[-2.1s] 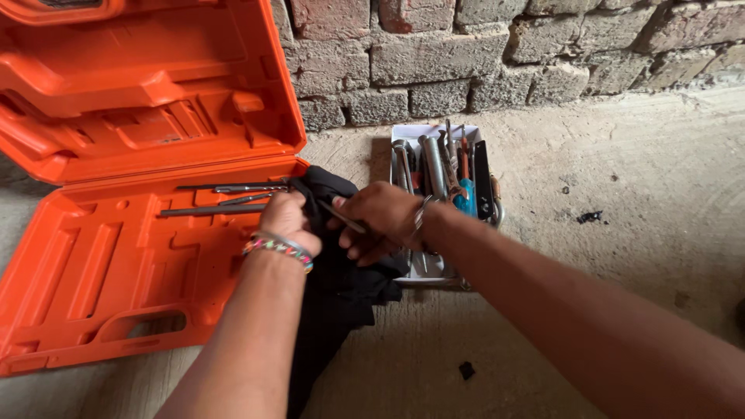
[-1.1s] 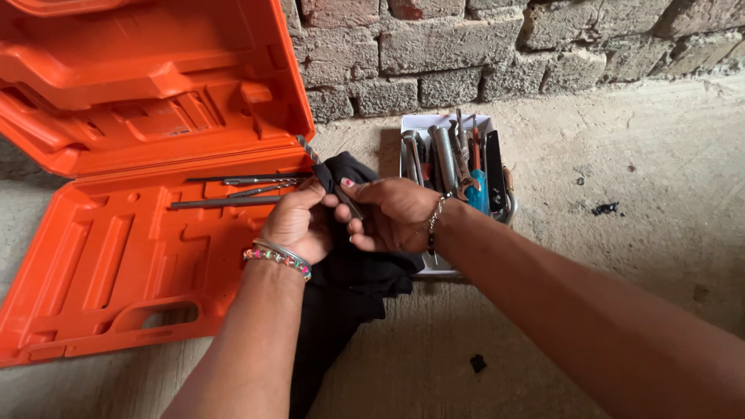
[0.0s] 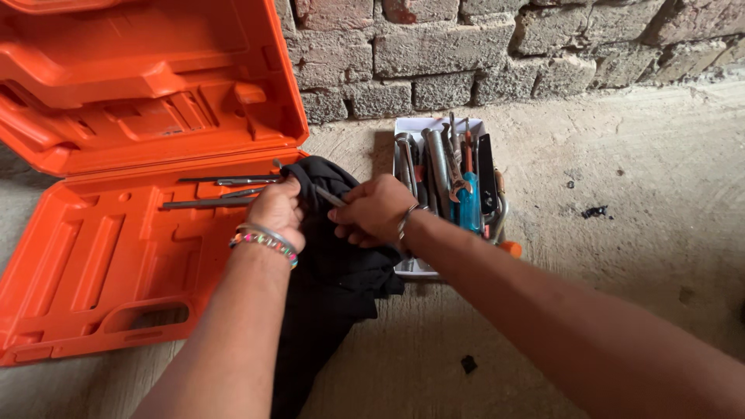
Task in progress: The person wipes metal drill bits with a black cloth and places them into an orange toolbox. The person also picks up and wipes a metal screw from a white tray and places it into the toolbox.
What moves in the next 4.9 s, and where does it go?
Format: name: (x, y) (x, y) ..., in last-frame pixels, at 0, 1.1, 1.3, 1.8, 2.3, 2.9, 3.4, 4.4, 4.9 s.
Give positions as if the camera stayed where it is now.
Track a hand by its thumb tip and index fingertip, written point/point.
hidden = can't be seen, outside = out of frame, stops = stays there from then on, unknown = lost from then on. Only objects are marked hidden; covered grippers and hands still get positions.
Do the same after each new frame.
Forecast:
black cloth: (338, 279) (348, 274) (340, 280) (337, 280) (332, 279) (331, 278) (329, 274) (321, 281) (319, 283)
metal drill bit: (327, 196) (328, 181) (325, 180) (316, 190) (325, 203) (315, 199) (316, 193) (303, 219) (311, 189)
left hand: (298, 171)/(301, 170) (335, 174)/(343, 174) (325, 181)/(330, 176) (296, 181)/(294, 184) (307, 179)/(309, 174) (285, 179)/(294, 174) (267, 177)/(282, 166) (320, 192)/(331, 195) (298, 183)/(299, 201)
right hand: (332, 214)/(340, 213) (340, 202)/(350, 221) (343, 189)/(329, 213) (344, 206)/(343, 198) (314, 209)/(325, 219) (323, 208)/(334, 208) (320, 185)/(325, 204) (331, 168)/(313, 161) (357, 166)/(349, 174)

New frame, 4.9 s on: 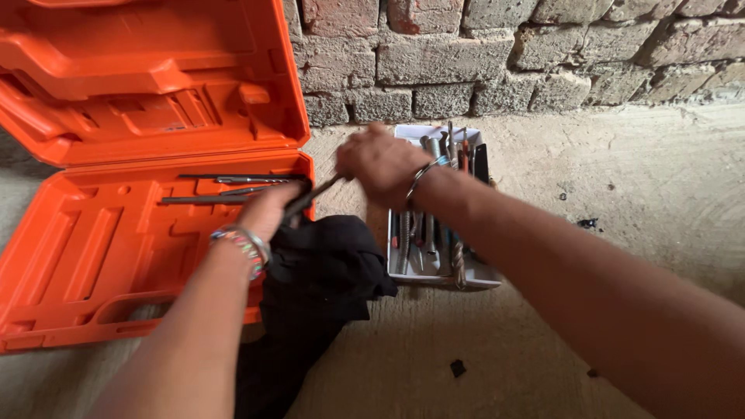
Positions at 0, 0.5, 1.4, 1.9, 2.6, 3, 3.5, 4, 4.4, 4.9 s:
black cloth: (320, 285) (336, 273) (338, 278) (343, 272) (358, 280) (339, 282) (335, 271) (343, 257) (331, 264) (347, 273)
metal drill bit: (317, 192) (331, 162) (323, 198) (337, 197) (333, 195) (330, 193) (338, 196) (368, 203) (353, 200) (357, 201)
left hand: (303, 186)/(303, 204) (297, 167)/(315, 167) (291, 171)/(302, 160) (315, 166)/(319, 164) (303, 171)/(309, 188) (272, 170)/(287, 190) (287, 168)/(310, 163) (298, 154)/(318, 144) (287, 165)/(301, 164) (320, 173)/(309, 167)
right hand: (362, 171)/(354, 179) (355, 166)/(353, 190) (330, 193)/(338, 216) (349, 194)/(346, 212) (362, 206)/(368, 203) (342, 197)/(356, 207) (367, 200)/(367, 225) (376, 195)/(381, 216) (358, 199)/(366, 195) (381, 200)/(396, 201)

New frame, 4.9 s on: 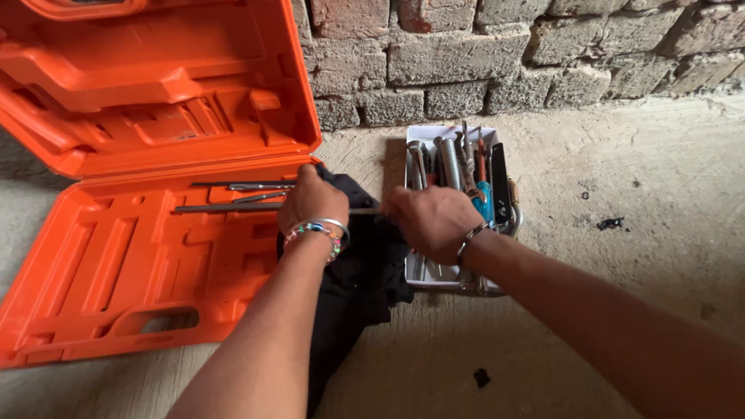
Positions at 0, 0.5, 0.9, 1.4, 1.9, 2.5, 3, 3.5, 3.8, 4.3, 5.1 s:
black cloth: (355, 285) (345, 300) (346, 299) (332, 290) (342, 276) (359, 283) (358, 295) (341, 293) (340, 293) (350, 293) (351, 294)
metal drill bit: (363, 212) (389, 200) (380, 208) (346, 204) (355, 185) (341, 191) (362, 216) (341, 198) (346, 198) (346, 209) (350, 203)
left hand: (325, 184)/(314, 178) (379, 205)/(377, 197) (370, 186)/(356, 214) (345, 194)/(347, 215) (278, 175)/(294, 170) (319, 175)/(330, 173) (338, 166)/(347, 187) (308, 164)/(308, 193) (305, 171)/(308, 172) (336, 185)/(329, 190) (322, 176)/(327, 179)
right hand: (388, 210)/(404, 210) (396, 198)/(413, 211) (386, 204)/(398, 208) (373, 203)/(376, 191) (392, 185)/(405, 183) (355, 200)/(357, 221) (357, 210)/(362, 226) (351, 211)/(362, 218) (357, 210)/(355, 221) (350, 216)/(351, 227) (366, 207)/(354, 226)

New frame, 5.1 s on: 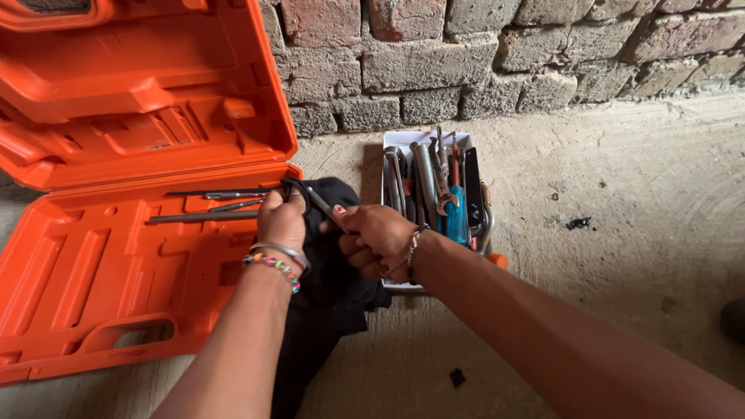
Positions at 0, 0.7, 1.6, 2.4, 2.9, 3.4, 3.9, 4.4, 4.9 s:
metal drill bit: (325, 207) (333, 205) (332, 213) (347, 216) (329, 201) (331, 200) (332, 208) (326, 202) (324, 198)
left hand: (298, 180)/(303, 183) (317, 189)/(303, 189) (318, 185)/(316, 192) (305, 196)/(309, 189) (311, 192)/(311, 177) (318, 188)/(319, 186) (296, 188)/(300, 181) (306, 197)/(306, 175) (312, 188)/(308, 179)
right hand: (340, 210)/(329, 230) (341, 205)/(330, 230) (340, 213)/(331, 237) (341, 197)/(341, 219) (334, 202)/(339, 212) (338, 202)/(341, 215) (335, 202)/(334, 224) stops

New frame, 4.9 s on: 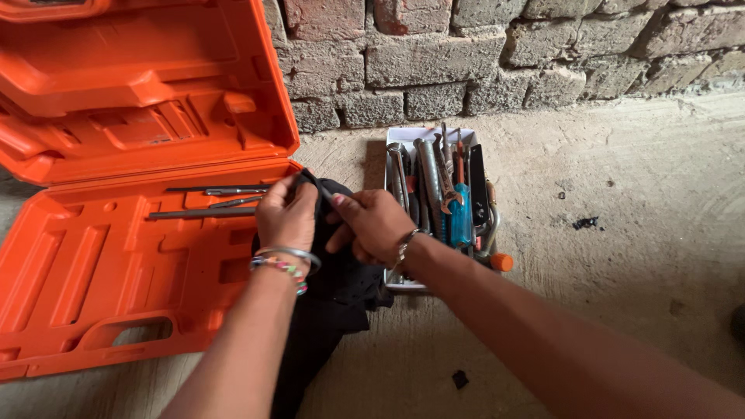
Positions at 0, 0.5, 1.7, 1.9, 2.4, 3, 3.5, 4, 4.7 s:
black cloth: (335, 293) (338, 293) (328, 293) (327, 293) (333, 295) (317, 283) (322, 272) (321, 276) (330, 280)
metal drill bit: (327, 194) (325, 200) (319, 200) (324, 199) (321, 205) (309, 192) (327, 187) (323, 193) (315, 191)
left hand: (314, 184)/(311, 175) (294, 180)/(304, 189) (291, 182)/(297, 187) (311, 193)/(310, 183) (296, 185)/(301, 196) (293, 191)/(296, 177) (292, 178)/(304, 166) (306, 178)/(316, 180) (295, 171)/(306, 162)
right hand: (336, 199)/(332, 222) (339, 200)/(333, 223) (324, 210)/(329, 230) (326, 210)/(332, 226) (323, 216)/(330, 231) (324, 216)/(327, 195) (332, 207)/(329, 191) (343, 200)/(329, 186) (343, 199)/(330, 186)

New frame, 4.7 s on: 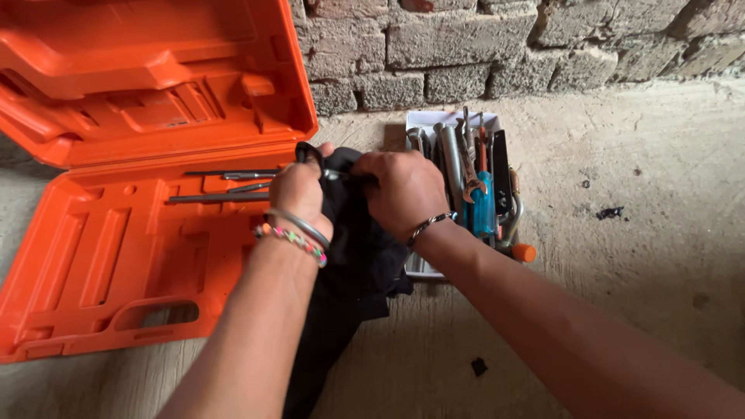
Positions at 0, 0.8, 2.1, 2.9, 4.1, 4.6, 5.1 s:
black cloth: (353, 268) (341, 273) (334, 268) (343, 271) (358, 280) (366, 277) (343, 259)
metal drill bit: (340, 176) (339, 176) (347, 176) (334, 188) (337, 174) (371, 176) (358, 153)
left hand: (318, 155)/(329, 146) (299, 160)/(293, 144) (294, 168)/(308, 166) (306, 166)/(318, 161) (341, 176)/(350, 181) (382, 190)/(394, 198) (315, 162)/(328, 162)
right hand: (369, 184)/(355, 171) (343, 195)/(340, 181) (352, 191)/(351, 193) (344, 187)/(340, 209) (358, 184)/(356, 201) (381, 129)/(372, 147) (382, 118)/(375, 123)

